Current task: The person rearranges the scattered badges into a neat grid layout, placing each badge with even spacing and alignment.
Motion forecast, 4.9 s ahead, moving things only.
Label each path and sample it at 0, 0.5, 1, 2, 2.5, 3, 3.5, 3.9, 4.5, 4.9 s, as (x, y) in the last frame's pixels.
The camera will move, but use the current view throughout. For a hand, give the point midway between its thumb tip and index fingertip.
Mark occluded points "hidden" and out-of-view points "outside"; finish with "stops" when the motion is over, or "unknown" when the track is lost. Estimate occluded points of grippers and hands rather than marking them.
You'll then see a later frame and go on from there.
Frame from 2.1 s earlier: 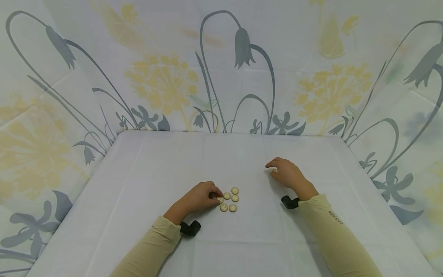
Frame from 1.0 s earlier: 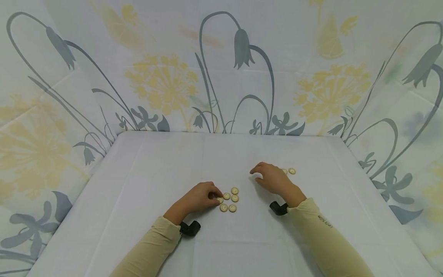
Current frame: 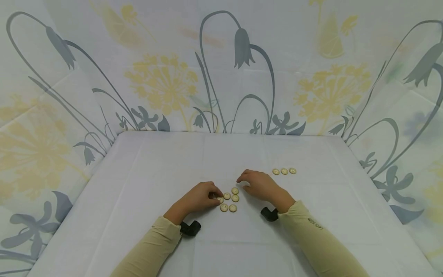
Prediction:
round cream badge: (235, 191) (235, 191) (235, 191) (239, 189) (242, 187) (248, 186) (255, 185) (259, 185) (266, 184) (270, 182)
right hand: (242, 185) (237, 190) (236, 193) (240, 190) (243, 188) (249, 187) (255, 186) (259, 185) (266, 183) (269, 182)

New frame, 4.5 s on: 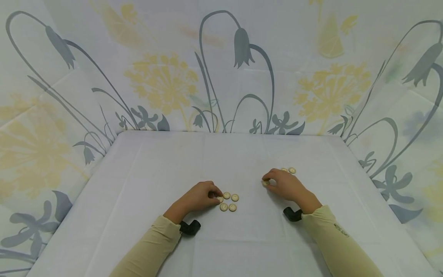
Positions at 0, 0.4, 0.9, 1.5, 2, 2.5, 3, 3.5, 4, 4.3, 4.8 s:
round cream badge: (265, 183) (269, 182) (275, 180) (277, 179) stops
right hand: (266, 183) (269, 182) (274, 180) (278, 178) (278, 178) (277, 178) (278, 178) (277, 176) (273, 177) (268, 177) (260, 178)

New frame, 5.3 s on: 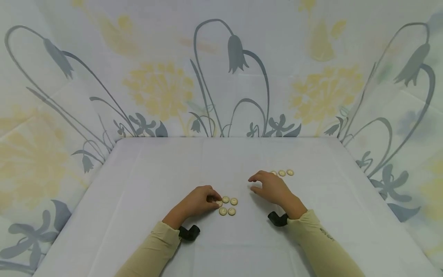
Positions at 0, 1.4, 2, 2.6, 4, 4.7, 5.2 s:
round cream badge: (234, 201) (234, 201) (234, 203) (236, 204) (249, 191) (256, 185) (263, 182)
right hand: (252, 185) (235, 201) (235, 204) (236, 203) (248, 190) (256, 185) (262, 182)

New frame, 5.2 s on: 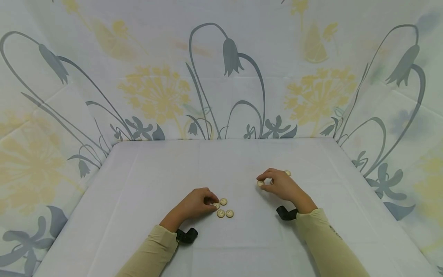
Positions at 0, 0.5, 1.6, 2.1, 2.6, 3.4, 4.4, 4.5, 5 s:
round cream badge: (260, 183) (269, 180) (279, 179) (282, 181) (282, 181) (283, 181) hidden hidden hidden
right hand: (260, 183) (268, 179) (280, 178) (282, 179) unknown

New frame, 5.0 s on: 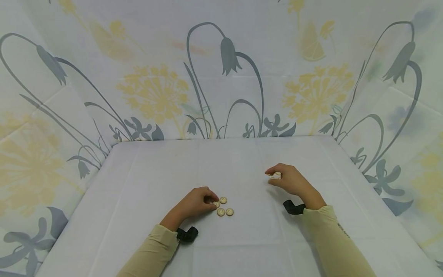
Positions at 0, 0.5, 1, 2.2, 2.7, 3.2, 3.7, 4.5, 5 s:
right hand: (269, 177) (260, 181) (251, 189) (238, 202) (236, 205) (232, 210) (232, 213) stops

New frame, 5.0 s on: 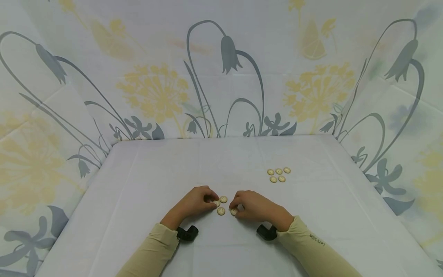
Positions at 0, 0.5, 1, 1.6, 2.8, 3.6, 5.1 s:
round cream badge: (234, 212) (237, 206) (243, 199) (251, 190) (268, 179) (279, 174) (291, 175)
right hand: (235, 212) (238, 207) (243, 199) (251, 191) (268, 179) (279, 174) (290, 174)

